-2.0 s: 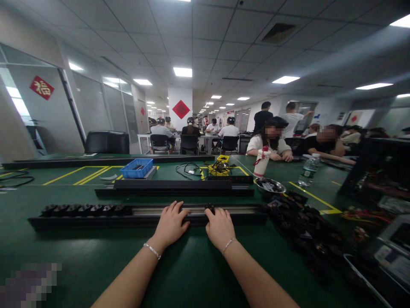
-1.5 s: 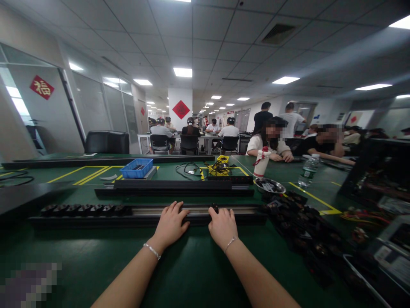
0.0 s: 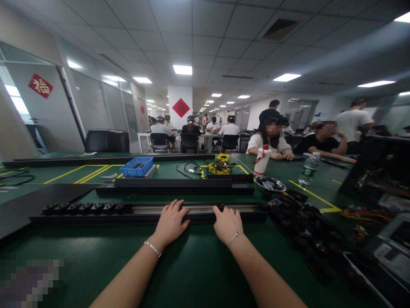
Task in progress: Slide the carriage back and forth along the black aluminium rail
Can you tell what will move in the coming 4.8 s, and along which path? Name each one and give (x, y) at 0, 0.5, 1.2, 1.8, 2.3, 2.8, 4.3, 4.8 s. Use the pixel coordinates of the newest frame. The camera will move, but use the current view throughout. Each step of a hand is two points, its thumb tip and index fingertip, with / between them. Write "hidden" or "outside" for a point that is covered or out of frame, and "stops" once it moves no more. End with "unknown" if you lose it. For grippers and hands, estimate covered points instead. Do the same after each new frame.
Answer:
small black carriage block: (220, 206) (224, 206) (229, 206) (232, 206) (233, 207) (236, 206) (242, 205) (245, 205)
right hand: (220, 219)/(215, 211) (224, 218)/(218, 210) (228, 218)/(223, 210) (232, 217)/(228, 210) (232, 217)/(230, 215) (234, 216)/(231, 212) (238, 205)/(243, 201) (241, 205)/(246, 201)

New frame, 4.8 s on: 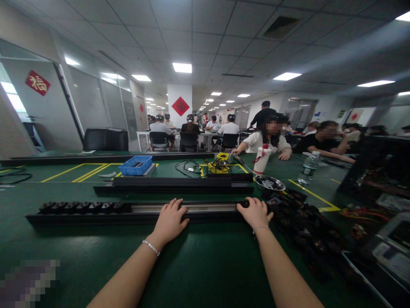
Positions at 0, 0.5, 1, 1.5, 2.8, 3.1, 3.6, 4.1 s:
small black carriage block: (244, 204) (248, 204) (250, 203) (254, 203) (261, 203) (264, 203) (267, 204) (279, 205)
right hand: (241, 204)/(246, 200) (243, 203)/(251, 199) (246, 204)/(251, 199) (250, 204)/(254, 199) (258, 204)/(261, 200) (260, 204)/(264, 200) (262, 203)/(267, 200) (274, 203)/(281, 199)

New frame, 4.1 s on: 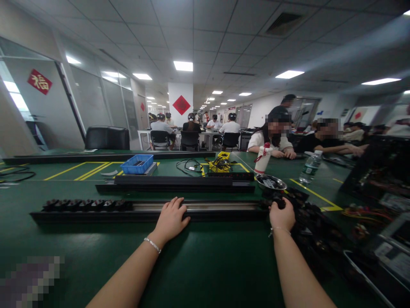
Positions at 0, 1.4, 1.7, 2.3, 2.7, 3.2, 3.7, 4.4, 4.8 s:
small black carriage block: (128, 205) (128, 205) (128, 205) (128, 204) (131, 203) (136, 202) (140, 202) stops
left hand: (188, 217)/(187, 212) (186, 208)/(185, 204) (152, 198)/(148, 192) (138, 201)/(132, 197) (137, 203)/(135, 198) (137, 202)/(136, 198) (143, 201)/(143, 199) stops
right hand: (275, 202)/(282, 198) (258, 204)/(256, 199) (260, 206)/(257, 199) unknown

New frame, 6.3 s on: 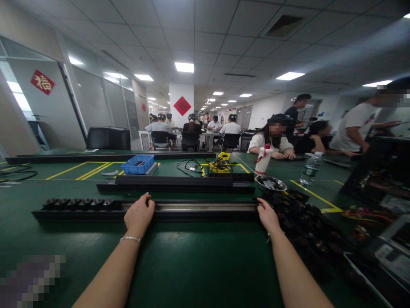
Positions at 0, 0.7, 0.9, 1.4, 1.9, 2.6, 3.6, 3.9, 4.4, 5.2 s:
small black carriage block: (147, 204) (147, 203) (148, 204) (149, 204) (151, 205) (153, 204) (157, 205) (158, 204) (163, 204) (168, 203)
left hand: (150, 200)/(149, 196) (153, 201)/(149, 197) (154, 202)/(150, 198) (154, 206)/(149, 196) (155, 206)/(151, 197) (158, 206)/(150, 196) (161, 207)/(154, 197) (161, 207)/(155, 197) (166, 208)/(159, 198) (168, 209)/(163, 199)

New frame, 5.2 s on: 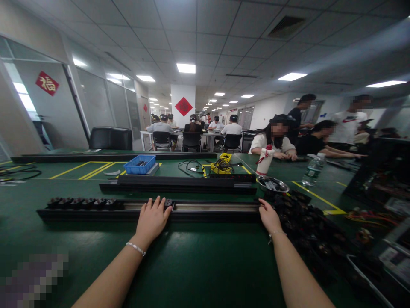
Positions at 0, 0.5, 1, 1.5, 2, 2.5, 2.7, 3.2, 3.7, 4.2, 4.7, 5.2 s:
small black carriage block: (169, 204) (172, 204) (174, 204) (176, 204) (178, 205) (179, 205) (180, 205) (181, 205) (184, 205) (187, 206) stops
left hand: (170, 209)/(165, 199) (171, 210)/(168, 199) (172, 210)/(171, 201) (172, 210)/(173, 203) (174, 211)/(174, 203) (175, 213)/(175, 203) (176, 214)/(176, 203) (179, 215)/(178, 205) (179, 217)/(181, 206) stops
right hand: (261, 207)/(259, 200) (261, 207)/(259, 200) (261, 207)/(259, 201) (261, 207)/(259, 200) (261, 207)/(259, 200) (261, 207)/(259, 200) (261, 207)/(258, 201) (261, 207)/(259, 201) (262, 208)/(259, 201) (262, 208)/(258, 201) (232, 206)/(229, 197) (227, 208)/(222, 201)

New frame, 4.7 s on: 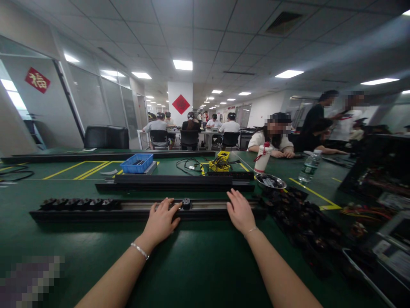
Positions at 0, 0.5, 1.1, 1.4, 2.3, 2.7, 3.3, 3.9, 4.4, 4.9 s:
small black carriage block: (186, 204) (186, 204) (190, 204) (192, 204) (192, 205) (192, 204) (196, 203) (197, 205) (202, 205) (203, 205)
right hand: (231, 203)/(227, 194) (226, 206)/(221, 199) (226, 205)/(221, 199) (226, 205)/(221, 199) (207, 220)/(198, 207) (206, 219)/(197, 207) (208, 219)/(200, 208) (209, 218)/(201, 209) (211, 216)/(206, 213) (212, 215)/(208, 214)

